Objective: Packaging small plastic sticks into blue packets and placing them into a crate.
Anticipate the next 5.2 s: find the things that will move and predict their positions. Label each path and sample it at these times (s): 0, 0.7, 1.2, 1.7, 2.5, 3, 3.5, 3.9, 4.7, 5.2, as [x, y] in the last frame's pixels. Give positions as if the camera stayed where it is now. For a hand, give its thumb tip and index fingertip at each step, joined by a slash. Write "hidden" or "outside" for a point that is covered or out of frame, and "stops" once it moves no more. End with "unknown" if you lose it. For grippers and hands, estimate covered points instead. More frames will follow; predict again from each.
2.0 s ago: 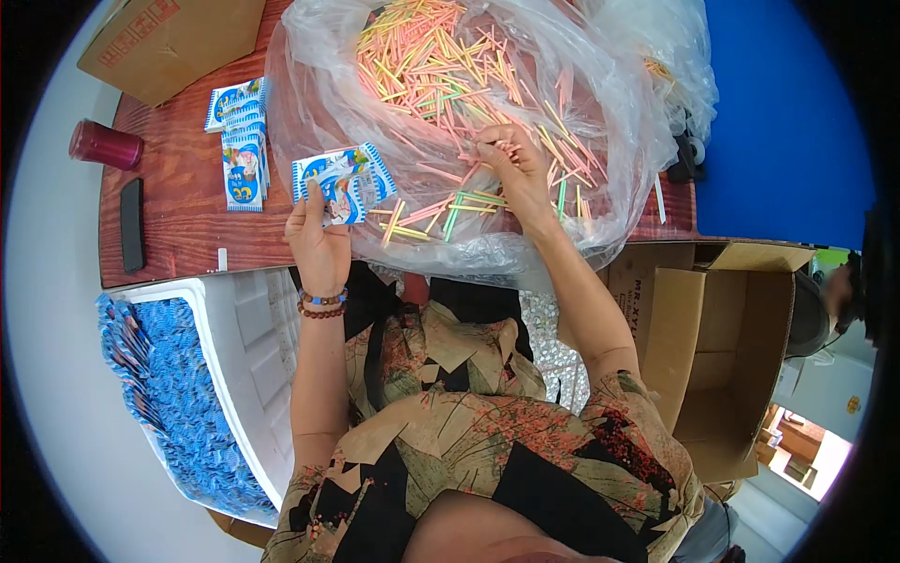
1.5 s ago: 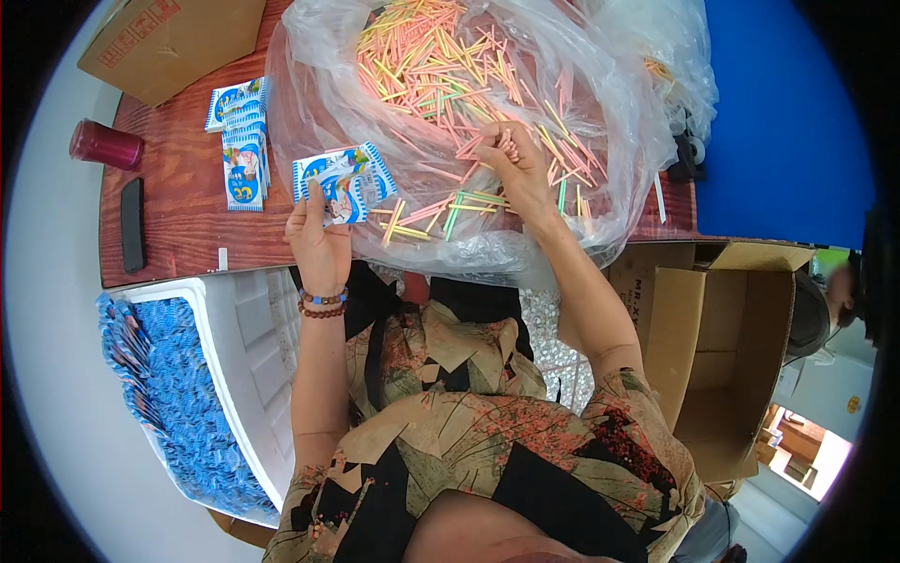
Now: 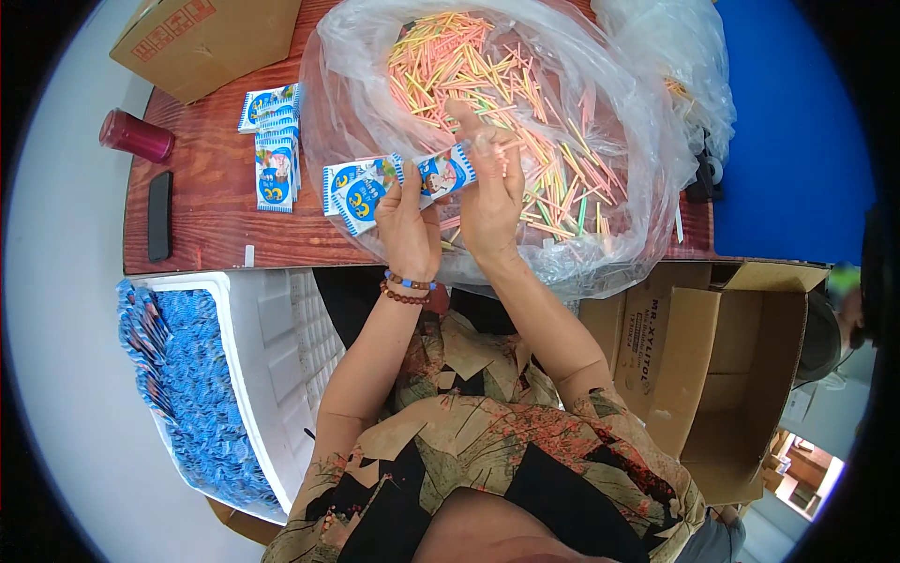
blue and white packet: [439, 175] [424, 170] [429, 170] [431, 176] [468, 170] [424, 178] [280, 176] [280, 183] [277, 193] [277, 193]
blue and white packet: [347, 176] [347, 176] [347, 176] [347, 176] [347, 176] [347, 176] [347, 176] [347, 176] [365, 164] [375, 163]
blue and white packet: [366, 197] [366, 197] [366, 197] [366, 197] [366, 197] [366, 197] [366, 197] [373, 193] [380, 230] [380, 230]
few pink plastic sticks: hidden [506, 165] [490, 155] [469, 150] hidden hidden hidden hidden hidden hidden
left hand: [406, 168]/[422, 168] [383, 174]/[404, 173] [387, 173]/[406, 172] [396, 173]/[412, 165] [410, 179]/[392, 150] [423, 189]/[420, 173] [278, 178]/[268, 168] [277, 175]/[251, 164] [353, 163]/[349, 164] [360, 167]/[361, 163]
right hand: [499, 140]/[466, 125] [520, 179]/[525, 169] [518, 161]/[512, 162] [470, 158]/[470, 162] [488, 171]/[480, 160] [433, 175]/[426, 164] [421, 185]/[416, 175] [398, 181]/[399, 157] [397, 160]/[399, 154] [408, 160]/[403, 160]

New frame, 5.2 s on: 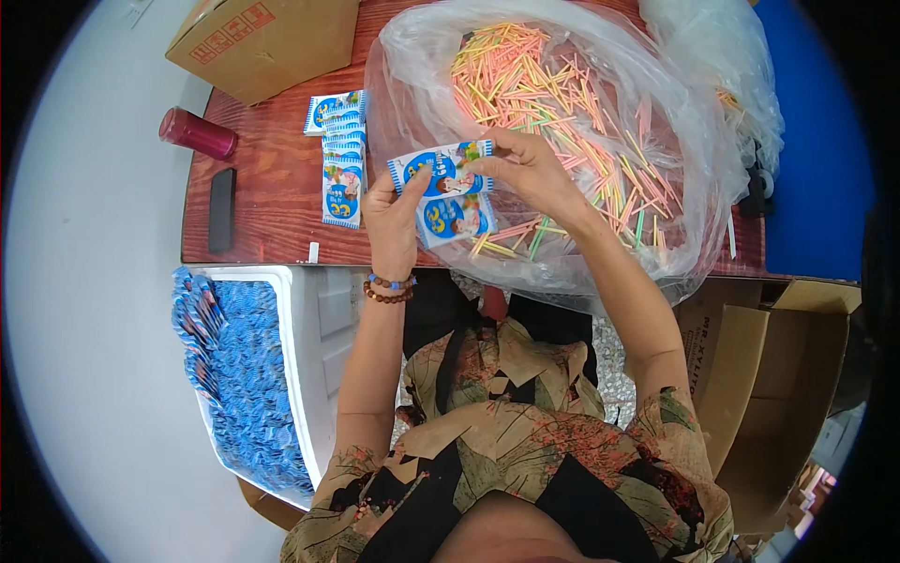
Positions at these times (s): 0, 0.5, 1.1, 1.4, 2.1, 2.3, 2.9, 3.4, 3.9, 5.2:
blue and white packet: [442, 169] [482, 198] [491, 197] [500, 203] [489, 196] [492, 196] [493, 196] [487, 198] [475, 180] [502, 164]
bunch of yellow and pink plastic sticks: hidden hidden hidden hidden hidden [521, 114] [531, 110] [553, 111] [572, 127] [567, 149]
left hand: [427, 172]/[429, 169] [448, 193]/[451, 183] [456, 191]/[466, 186] [469, 190]/[482, 186] [453, 189]/[467, 189] [457, 190]/[469, 189] [463, 189]/[475, 189] [455, 190]/[470, 191] [448, 177]/[460, 184] [470, 163]/[485, 167]
right hand: [474, 168]/[469, 168] [501, 191]/[494, 188] [517, 238]/[509, 203] [516, 236]/[499, 216] [529, 118]/[545, 120] [521, 116]/[534, 114] [527, 121]/[534, 116] [540, 122]/[535, 115] [561, 123]/[557, 112] [575, 140]/[571, 132]

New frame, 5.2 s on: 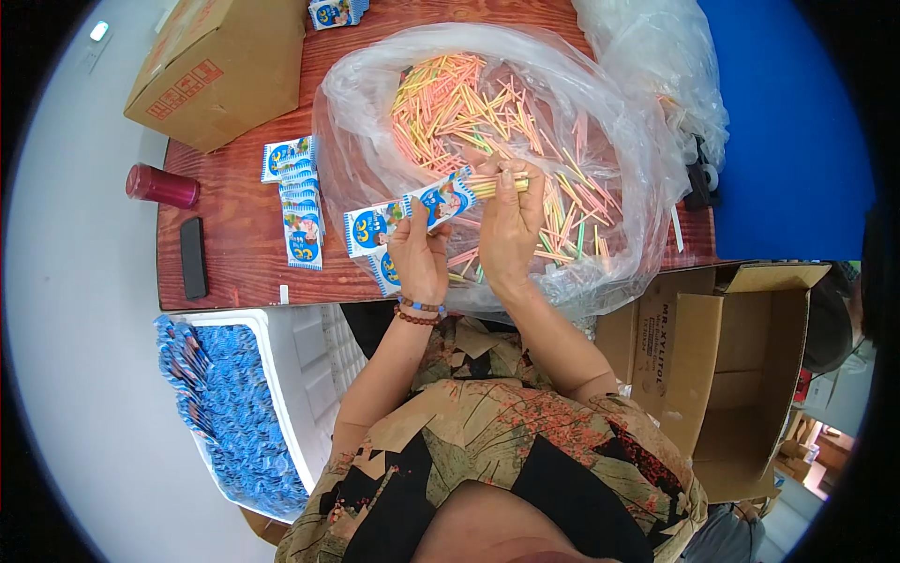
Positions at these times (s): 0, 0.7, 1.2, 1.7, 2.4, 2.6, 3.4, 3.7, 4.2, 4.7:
blue and white packet: [442, 200] [416, 199] [406, 202] [420, 206] [425, 207] [421, 205] [431, 196] [419, 203] [333, 243] [305, 244]
few pink plastic sticks: hidden hidden hidden [497, 172] [478, 162] [459, 174] hidden hidden hidden hidden
left hand: [412, 202]/[426, 204] [390, 210]/[404, 211] [379, 214]/[395, 213] [394, 214]/[407, 213] [401, 209]/[417, 206] [399, 205]/[417, 200] [397, 211]/[386, 192] [426, 216]/[415, 191] [337, 249]/[337, 238] [321, 259]/[288, 246]
right hand: [503, 175]/[500, 168] [500, 163]/[497, 160] [508, 182]/[505, 176] [507, 191]/[505, 183] [469, 168]/[468, 171] [448, 184]/[444, 180] [455, 195]/[452, 183] [446, 200]/[434, 189] [345, 225]/[347, 223] [366, 203]/[373, 190]

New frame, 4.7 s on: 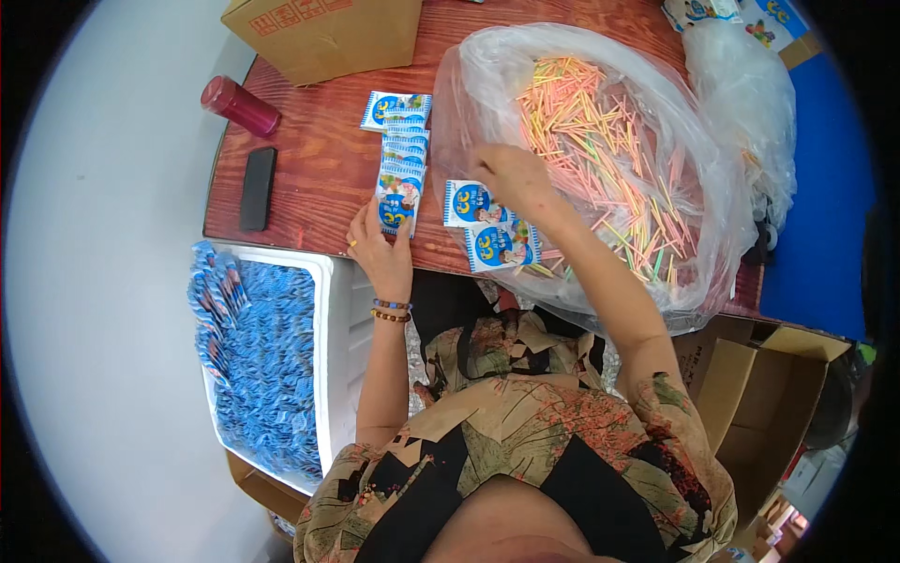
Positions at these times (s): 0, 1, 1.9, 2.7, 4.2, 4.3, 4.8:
blue and white packet: [502, 245] [500, 222] [518, 202] [519, 210] [513, 223] stops
left hand: [406, 221]/[375, 199] [469, 217]/[467, 216] [482, 193]/[492, 195] [493, 200]/[503, 196] [484, 207]/[498, 201] stops
right hand: [471, 177]/[480, 167] [519, 209]/[520, 205] [560, 197]/[559, 194] [572, 213]/[562, 199] [607, 150]/[605, 114] [612, 148]/[607, 116] [621, 141]/[618, 127]

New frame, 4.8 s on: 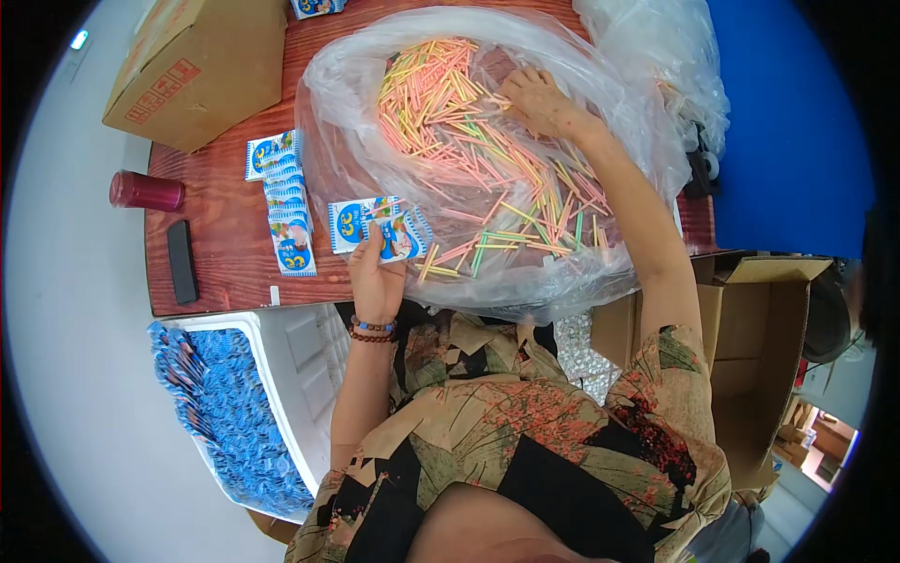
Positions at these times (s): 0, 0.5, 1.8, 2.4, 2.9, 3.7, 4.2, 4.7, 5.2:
blue and white packet: [398, 236] [402, 234] [404, 232] [405, 232] [404, 232] [416, 195] [421, 187] [429, 192] [412, 195]
bunch of yellow and pink plastic sticks: [506, 100] [525, 88] [480, 122] [463, 113] [482, 106] [509, 122] [506, 131] [481, 158] hidden
left hand: [373, 226]/[383, 216] [372, 227]/[384, 216] [375, 226]/[388, 215] [376, 227]/[385, 215] [377, 227]/[386, 213] [383, 197]/[399, 194] [389, 191]/[402, 191] [398, 195]/[414, 193] [392, 192]/[407, 180]
right hand: [514, 107]/[507, 93] [515, 91]/[515, 86] [466, 128]/[461, 123] [466, 130]/[463, 121] [481, 110]/[476, 108] [523, 103]/[503, 98] [513, 114]/[494, 109] [493, 144]/[476, 124] [438, 190]/[431, 144]

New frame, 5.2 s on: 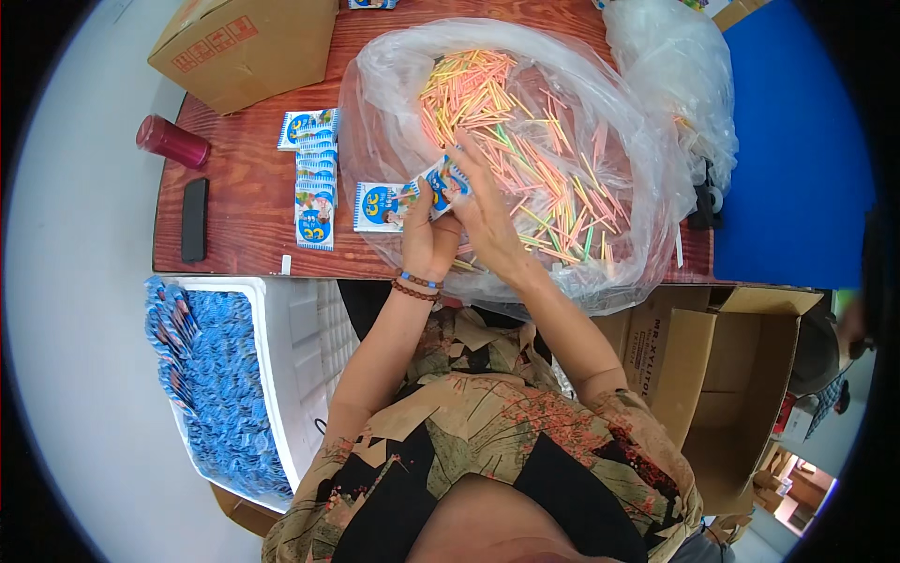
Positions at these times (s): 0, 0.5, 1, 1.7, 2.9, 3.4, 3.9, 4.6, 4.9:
blue and white packet: [442, 186] [426, 189] [423, 187] [423, 180] [316, 215] [314, 224] [316, 234] stops
blue and white packet: [387, 207] [387, 207] [387, 207] [387, 207] [387, 207] [387, 207] [395, 210] [411, 178] [410, 189]
few yellow plastic sticks: hidden [500, 127] [457, 150] hidden hidden hidden hidden hidden hidden
left hand: [421, 181]/[436, 173] [396, 192]/[415, 182] [398, 188]/[412, 179] [403, 185]/[422, 172] [345, 229]/[293, 214] [338, 230]/[294, 217] [391, 208]/[382, 186] [396, 176]/[393, 173] [398, 186]/[400, 183]
right hand: [472, 180]/[470, 139] [507, 131]/[507, 128] [493, 150]/[490, 144] [445, 168]/[445, 154] [325, 196]/[333, 183] [490, 137]/[491, 136] [422, 193]/[426, 175] [431, 175]/[428, 172] [434, 182]/[429, 178]

